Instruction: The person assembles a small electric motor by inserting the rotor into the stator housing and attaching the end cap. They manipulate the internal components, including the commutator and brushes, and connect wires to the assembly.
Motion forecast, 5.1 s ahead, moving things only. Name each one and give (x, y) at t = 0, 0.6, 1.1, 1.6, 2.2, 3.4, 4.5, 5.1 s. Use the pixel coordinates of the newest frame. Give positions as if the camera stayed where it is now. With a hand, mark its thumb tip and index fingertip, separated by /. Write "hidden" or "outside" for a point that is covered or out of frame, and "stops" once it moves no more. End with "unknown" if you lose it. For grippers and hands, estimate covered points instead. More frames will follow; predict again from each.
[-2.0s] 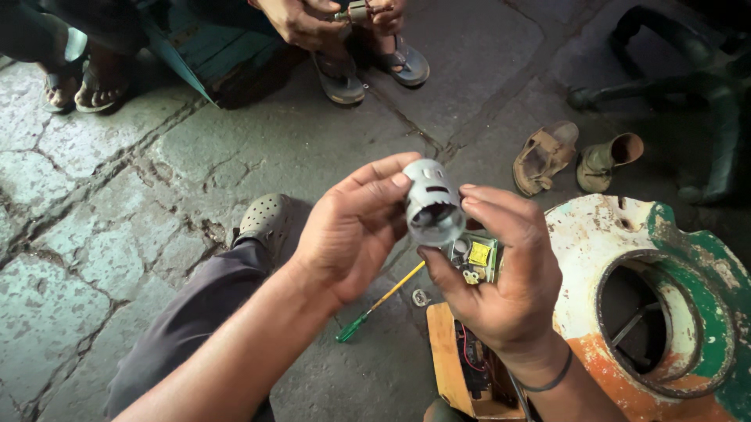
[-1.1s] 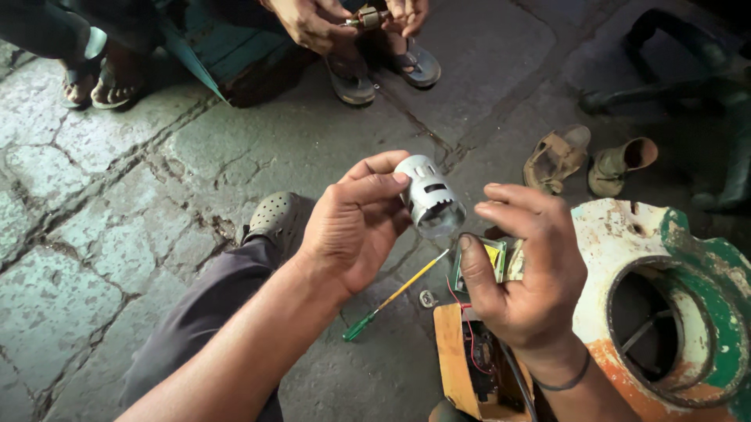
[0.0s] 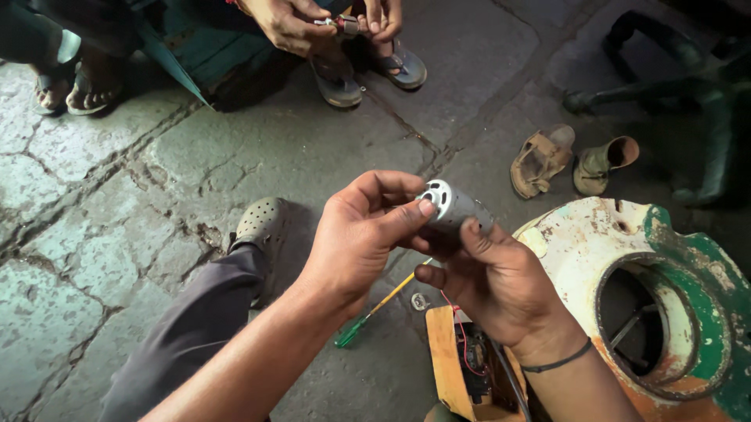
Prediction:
silver cylindrical motor housing: (455, 211) (452, 209) (459, 208) (422, 224) (422, 220) (424, 215) (474, 206) (501, 207)
rotor with copper windings: (346, 25) (346, 25) (346, 25) (346, 25) (346, 25) (346, 25) (346, 25) (370, 142)
left hand: (425, 204)/(423, 191) (422, 204)/(424, 192) (418, 192)/(424, 186) (395, 186)/(428, 191) (392, 181)/(429, 195) (392, 173)/(419, 176) (394, 160)/(407, 187) (347, 110)/(382, 137)
right hand: (471, 218)/(435, 210) (482, 218)/(435, 208) (451, 232)/(436, 213) (435, 244)/(455, 223) (435, 239)/(474, 204) (439, 227)/(469, 201) (473, 214)/(502, 187) (507, 201)/(530, 187)

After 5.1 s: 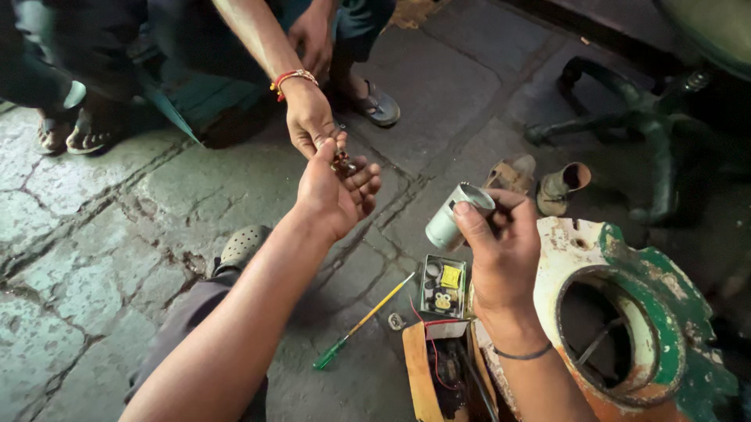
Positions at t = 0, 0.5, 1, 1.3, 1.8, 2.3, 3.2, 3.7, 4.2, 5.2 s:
silver cylindrical motor housing: (459, 216) (414, 234) (385, 254) (386, 254) (391, 291) (374, 268) (348, 232) (352, 233) (345, 225) (361, 275)
rotor with copper windings: (343, 163) (358, 195) (358, 202) (356, 205) (377, 208) (392, 222) (407, 214) (398, 221) (414, 225) (426, 227)
left hand: (326, 138)/(358, 161) (351, 172)/(376, 205) (353, 177)/(390, 218) (351, 181)/(386, 223) (411, 198)/(422, 222) (438, 242)/(403, 230) (319, 157)/(350, 200) (327, 161)/(347, 202) (323, 168)/(331, 193) (397, 209)/(400, 224)
right hand: (463, 210)/(483, 197) (392, 252)/(441, 216) (358, 279)/(409, 238) (355, 283)/(408, 237) (399, 252)/(421, 208) (412, 237)/(413, 208) (432, 235)/(419, 203) (450, 241)/(415, 206) (461, 224)/(433, 218) (434, 241)/(447, 215)

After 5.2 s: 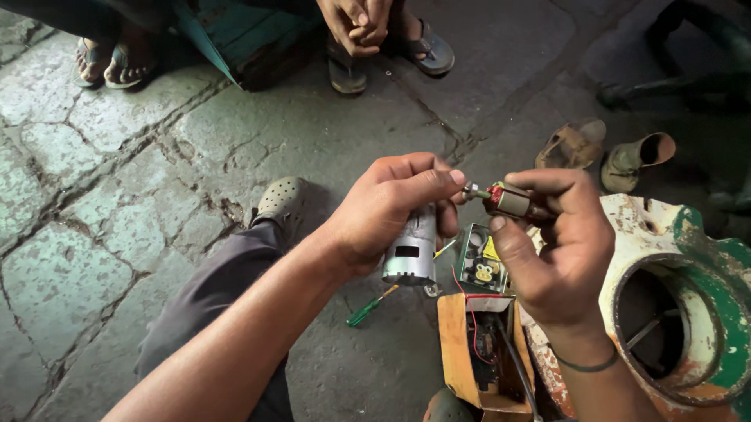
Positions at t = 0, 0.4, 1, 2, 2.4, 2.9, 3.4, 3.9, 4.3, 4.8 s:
silver cylindrical motor housing: (411, 246) (407, 251) (413, 252) (405, 183) (421, 186) (437, 194) (417, 192) (412, 200) (415, 199) (412, 191)
rotor with copper windings: (510, 202) (518, 201) (521, 202) (491, 208) (466, 208) (463, 204) (437, 200) (426, 209) (424, 203) (423, 198)
left hand: (459, 174)/(459, 193) (459, 174)/(458, 213) (463, 168)/(452, 207) (385, 143)/(394, 146) (407, 149)/(404, 146) (417, 149)/(412, 144) (408, 148)/(414, 152) (412, 164)/(419, 167) (416, 155)/(421, 159) (402, 152)/(408, 155)
right hand: (498, 216)/(518, 186) (505, 220)/(532, 189) (508, 220)/(537, 193) (474, 223)/(517, 187) (449, 222)/(479, 189) (453, 213)/(471, 180) (441, 217)/(460, 202) (416, 221)/(435, 212) (447, 218)/(434, 208) (424, 211)/(442, 201)

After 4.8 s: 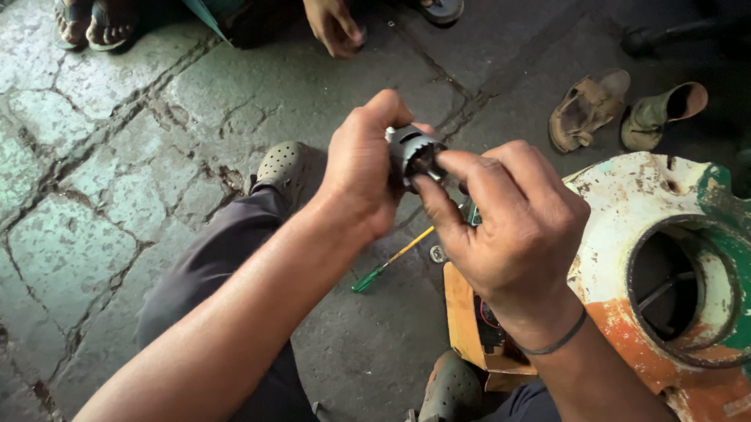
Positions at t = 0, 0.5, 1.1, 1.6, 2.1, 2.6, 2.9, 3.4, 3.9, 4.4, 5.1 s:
silver cylindrical motor housing: (413, 156) (420, 133) (471, 151) (475, 147) (467, 146) (459, 149) (458, 147) (455, 140) (463, 144) (467, 148) (483, 152)
left hand: (402, 111)/(409, 116) (432, 104)/(381, 59) (490, 179)/(424, 24) (481, 163)/(413, 36) (468, 144)/(409, 56) (459, 133)/(411, 74) (455, 132)/(412, 73) (449, 123)/(411, 71) (452, 129)/(420, 81) (452, 125)/(430, 86) (461, 128)/(445, 92)
right hand: (426, 178)/(446, 165) (453, 160)/(452, 175) (502, 173)/(478, 162) (515, 163)/(493, 166) (516, 156)/(484, 157) (507, 165)/(492, 161) (500, 159)/(485, 167) (507, 152)/(487, 161) (515, 154)/(497, 163) (519, 157)/(510, 158) (532, 160)/(516, 165)

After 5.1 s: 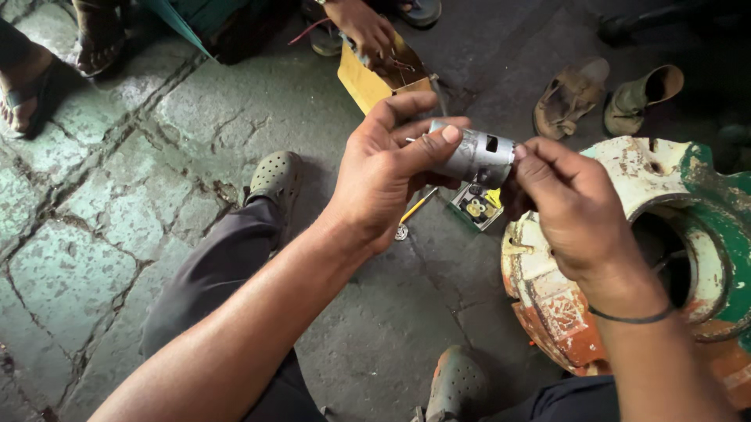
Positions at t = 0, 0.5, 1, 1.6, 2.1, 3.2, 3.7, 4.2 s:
silver cylindrical motor housing: (472, 154) (469, 154) (441, 145) (354, 163) (400, 160) (466, 168) (450, 195) (482, 180)
rotor with copper windings: hidden hidden hidden (349, 162) (402, 169) (465, 169) (449, 198) (489, 182)
round metal end cap: (400, 232) (400, 232) (400, 232) (416, 222) (423, 217) (509, 194) (484, 194) (507, 182)
left hand: (448, 133)/(432, 99) (444, 131)/(430, 100) (403, 109)/(411, 106) (323, 102)/(347, 123) (389, 93)/(405, 107) (455, 128)/(480, 160) (431, 126)/(470, 170) (459, 163)/(467, 171)
right hand: (519, 157)/(505, 163) (512, 161)/(503, 163) (515, 160)/(509, 159) (421, 239)/(422, 214) (417, 225)/(423, 207) (523, 224)/(564, 155) (497, 226)/(521, 184) (569, 169)/(535, 160)

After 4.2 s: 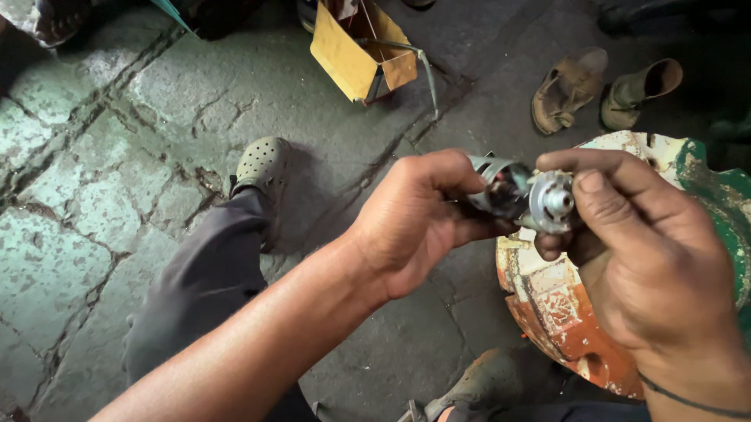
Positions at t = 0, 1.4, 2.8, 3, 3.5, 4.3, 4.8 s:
silver cylindrical motor housing: (498, 188) (459, 195) (469, 155) (465, 149) (469, 151) (459, 164) (464, 165)
rotor with copper windings: (506, 190) (457, 194) (471, 155) (465, 148) (468, 152) (476, 174) hidden
round metal end cap: (552, 202) (527, 201) (513, 201) (513, 200) (527, 199) (519, 196) (512, 200)
left hand: (474, 168)/(481, 177) (453, 130)/(479, 183) (433, 116)/(478, 152) (427, 109)/(472, 146) (431, 112)/(473, 150) (448, 125)/(445, 143) (467, 134)/(454, 138)
right hand: (591, 179)/(552, 167) (553, 197)/(523, 162) (531, 203)/(520, 167) (534, 201)/(519, 163) (550, 197)/(534, 158) (548, 194)/(530, 158) (538, 195)/(518, 163)

